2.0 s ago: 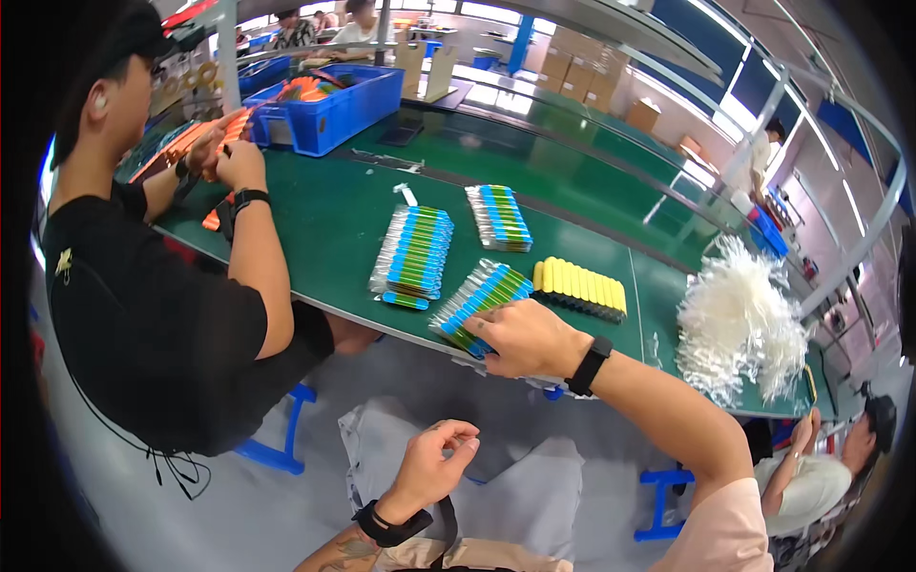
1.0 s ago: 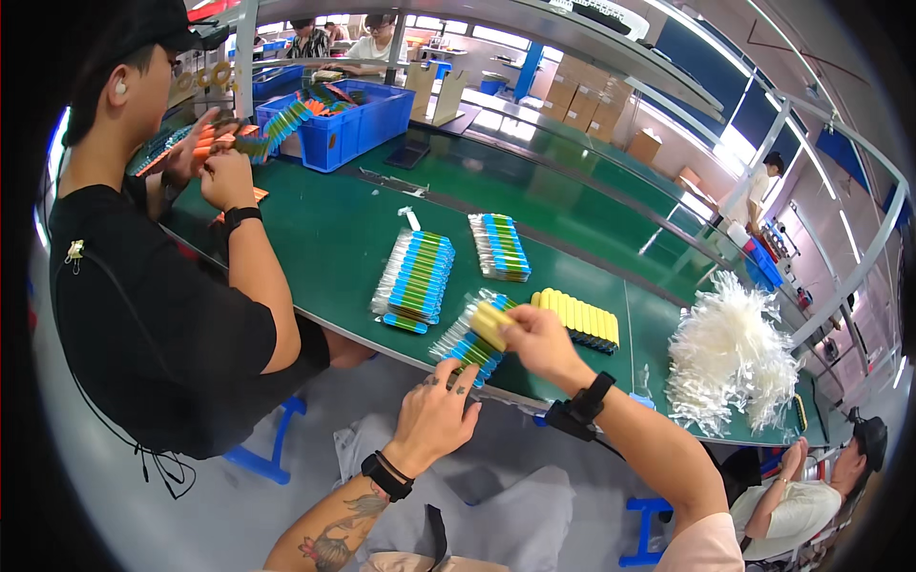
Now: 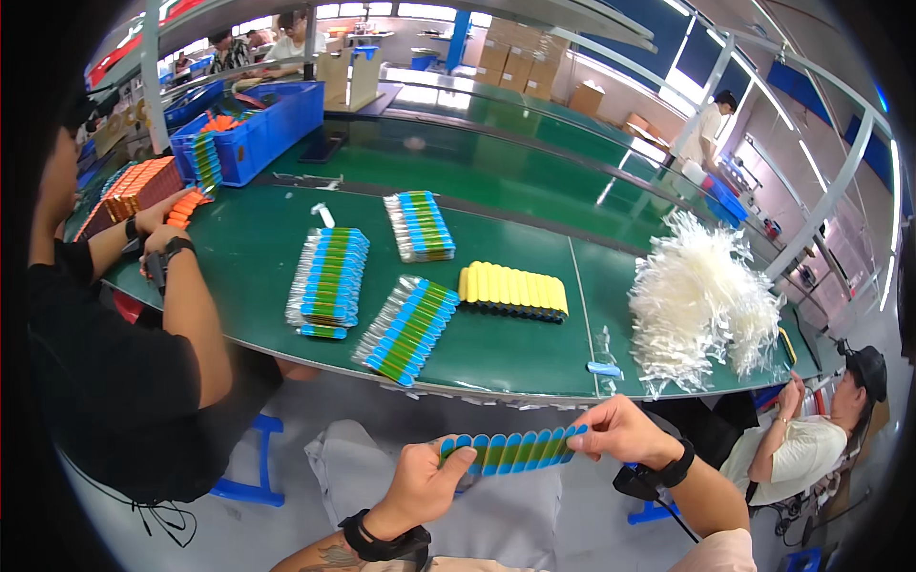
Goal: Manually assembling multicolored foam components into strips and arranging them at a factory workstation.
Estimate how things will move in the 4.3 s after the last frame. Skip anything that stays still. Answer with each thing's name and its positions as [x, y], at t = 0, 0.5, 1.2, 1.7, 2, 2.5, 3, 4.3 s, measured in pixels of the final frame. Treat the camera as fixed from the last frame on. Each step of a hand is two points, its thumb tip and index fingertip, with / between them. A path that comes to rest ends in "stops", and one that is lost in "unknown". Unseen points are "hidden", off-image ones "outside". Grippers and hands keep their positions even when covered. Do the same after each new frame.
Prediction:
yellow foam strip with blue-green backing: [515, 450] [545, 394] [535, 395] [533, 399] [537, 392] [546, 387] [530, 367] [528, 364]
small blue cutter: [604, 369] [604, 369] [598, 368] [490, 366] [534, 364] [611, 380] hidden hidden
clear plastic film: [517, 309] [544, 364] [532, 366] [518, 363] [510, 361] [544, 371] hidden hidden
left hand: [473, 450]/[477, 449] [481, 397]/[512, 384] [478, 411]/[490, 391] [478, 410]/[487, 396] [480, 402]/[489, 390] [498, 369]/[494, 365] [500, 348]/[492, 355] [496, 353]/[488, 352]
right hand: [572, 444]/[563, 440] [601, 399]/[593, 393] [599, 375]/[603, 367] [493, 368]/[500, 362] [539, 369]/[542, 365] [600, 363]/[608, 354] [504, 363]/[511, 353] [501, 371]/[516, 352]

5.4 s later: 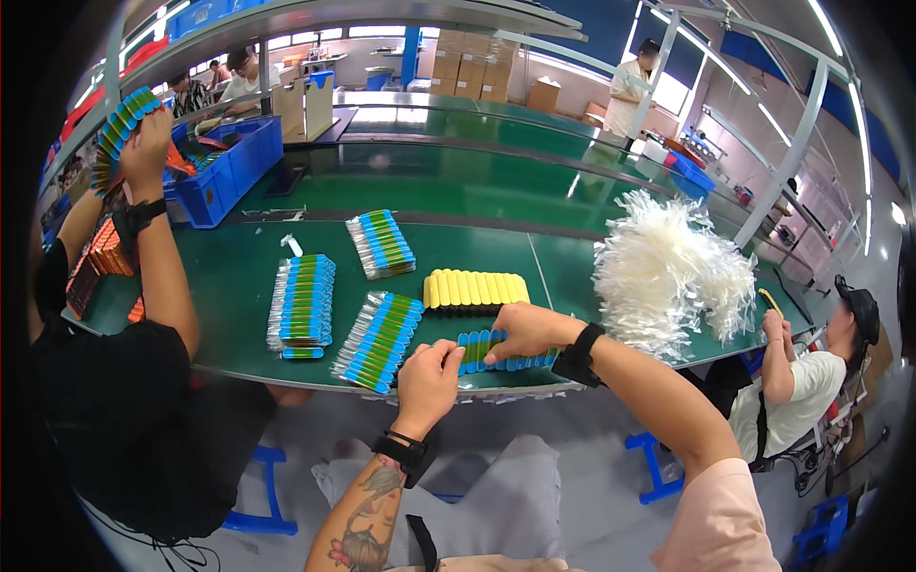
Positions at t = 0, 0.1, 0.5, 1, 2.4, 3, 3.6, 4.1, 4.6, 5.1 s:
yellow foam strip with blue-green backing: [504, 352] [503, 359] [499, 358] [508, 360] [509, 418] [500, 315] [483, 289] stops
clear plastic film: hidden hidden hidden hidden [498, 380] [506, 384] [506, 384] [505, 393] [497, 377] [476, 375]
left hand: [459, 349]/[456, 352] [463, 352]/[459, 355] [458, 353]/[455, 356] [463, 348]/[457, 350] [462, 442]/[471, 431] [453, 300]/[452, 286] [446, 323]/[454, 260] [479, 357]/[464, 329] [473, 355]/[463, 340] [470, 349]/[461, 341]
right hand: [491, 363]/[508, 348] [496, 371]/[513, 352] [499, 360]/[525, 352] [496, 336]/[526, 351] [558, 427]/[558, 414] [536, 306]/[533, 291] [513, 318]/[511, 272] [480, 398]/[460, 364] [490, 382]/[487, 353] [469, 368]/[473, 359]

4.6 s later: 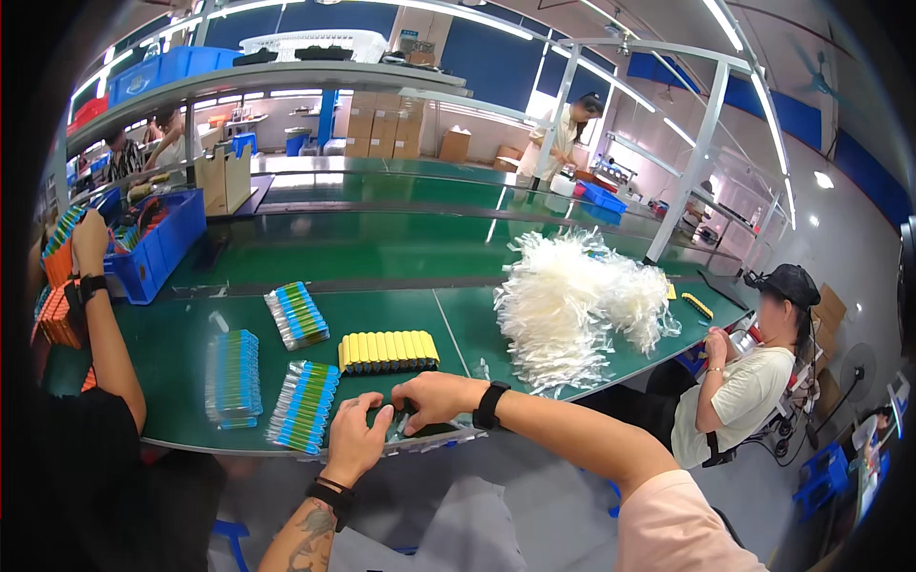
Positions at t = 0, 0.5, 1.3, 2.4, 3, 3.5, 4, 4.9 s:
yellow foam strip with blue-green backing: [303, 406] [303, 406] [303, 406] [303, 406] [303, 406] [304, 405] [305, 406] [385, 434]
clear plastic film: [422, 428] [401, 429] [430, 369] [562, 270] hidden hidden hidden hidden
clear plastic film: [281, 402] [281, 402] [281, 402] [281, 402] [281, 402] [287, 404] [289, 403] [377, 406]
left hand: [389, 410]/[379, 398] [385, 404]/[377, 399] [386, 404]/[378, 400] [406, 457]/[404, 453] [356, 527]/[352, 520] [336, 499]/[306, 467] [343, 477]/[319, 441] [348, 452]/[348, 447]
right hand: [411, 433]/[404, 407] [389, 423]/[393, 414] [438, 370]/[438, 390] [551, 281]/[563, 261] [389, 418]/[371, 389] [337, 448]/[303, 422] [312, 411]/[310, 406] [437, 409]/[430, 392]

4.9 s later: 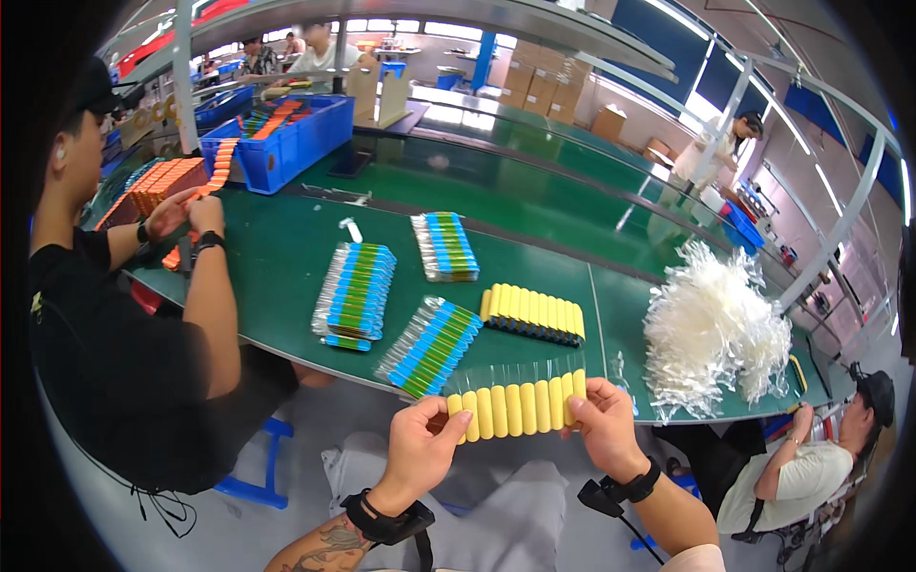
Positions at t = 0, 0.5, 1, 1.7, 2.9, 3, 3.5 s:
yellow foam strip with blue-green backing: [517, 406] [539, 400] [548, 396] [539, 400] [548, 393] [553, 387] [539, 367]
clear plastic film: [515, 372] [543, 371] [547, 369] hidden [548, 372] [550, 372] hidden
left hand: [467, 412]/[466, 405] [508, 391]/[508, 381] [518, 412]/[522, 389] [506, 402]/[488, 410] [506, 403]/[507, 385] [518, 382]/[514, 376] [512, 353]/[508, 353]
right hand: [574, 395]/[570, 374] [581, 402]/[573, 389] [620, 396]/[625, 394] [506, 376]/[505, 368] [610, 395]/[611, 384] [601, 377]/[601, 357] [521, 365]/[521, 358]

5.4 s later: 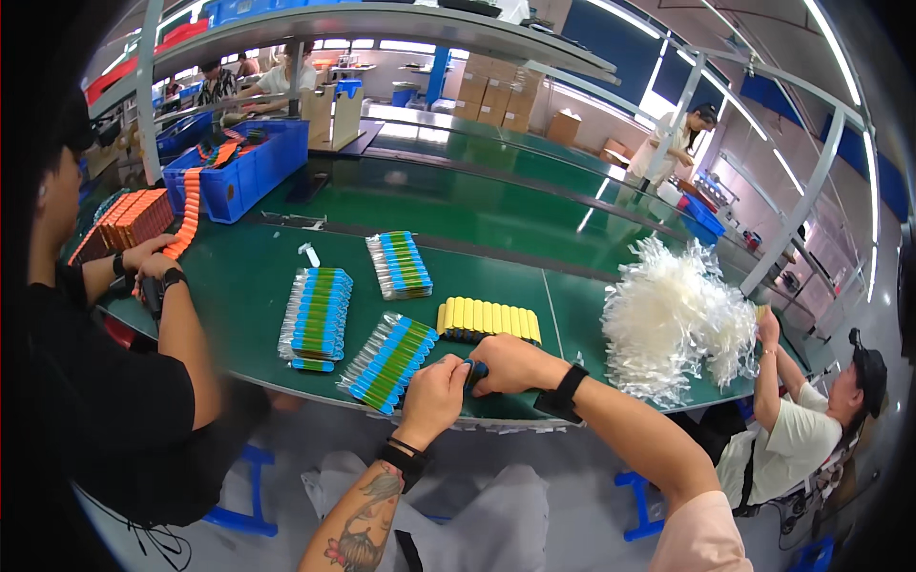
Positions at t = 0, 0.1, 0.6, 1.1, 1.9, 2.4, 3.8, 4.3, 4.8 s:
yellow foam strip with blue-green backing: [479, 372] [482, 370] [485, 372] [489, 364] [490, 369] [491, 367] [498, 367] [500, 365] [506, 375]
right hand: [478, 393]/[480, 372] [483, 391]/[483, 372] [484, 392]/[491, 371] [483, 378]/[494, 363] [492, 389]/[493, 365] [491, 380]/[503, 368] [511, 382]/[517, 367] [513, 380]/[523, 366] [524, 390]/[535, 378]

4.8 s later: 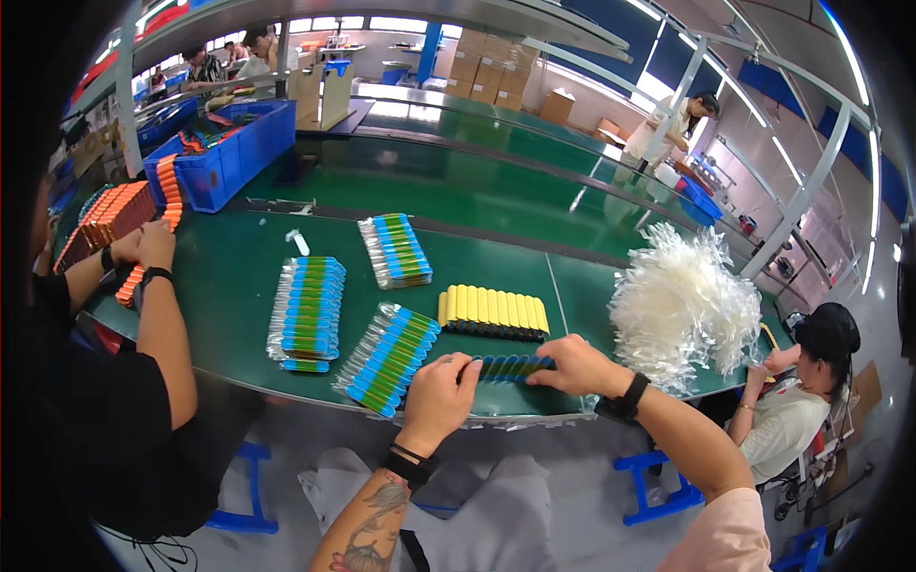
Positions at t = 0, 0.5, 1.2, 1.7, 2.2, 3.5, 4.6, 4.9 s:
yellow foam strip with blue-green backing: [511, 369] [511, 366] [512, 366] [501, 367] [511, 371] [496, 377] [498, 531] [484, 518]
left hand: [477, 362]/[471, 364] [477, 361]/[470, 364] [475, 362]/[465, 367] [474, 359]/[467, 365] [473, 358]/[466, 364] [485, 392]/[479, 366] [467, 533]/[467, 529] [442, 514]/[445, 510]
right hand: [529, 383]/[540, 370] [527, 377]/[545, 367] [524, 383]/[545, 364] [487, 374]/[512, 363] [487, 381]/[518, 369] [509, 379]/[513, 346] [536, 537]/[529, 528] [518, 509]/[515, 505]

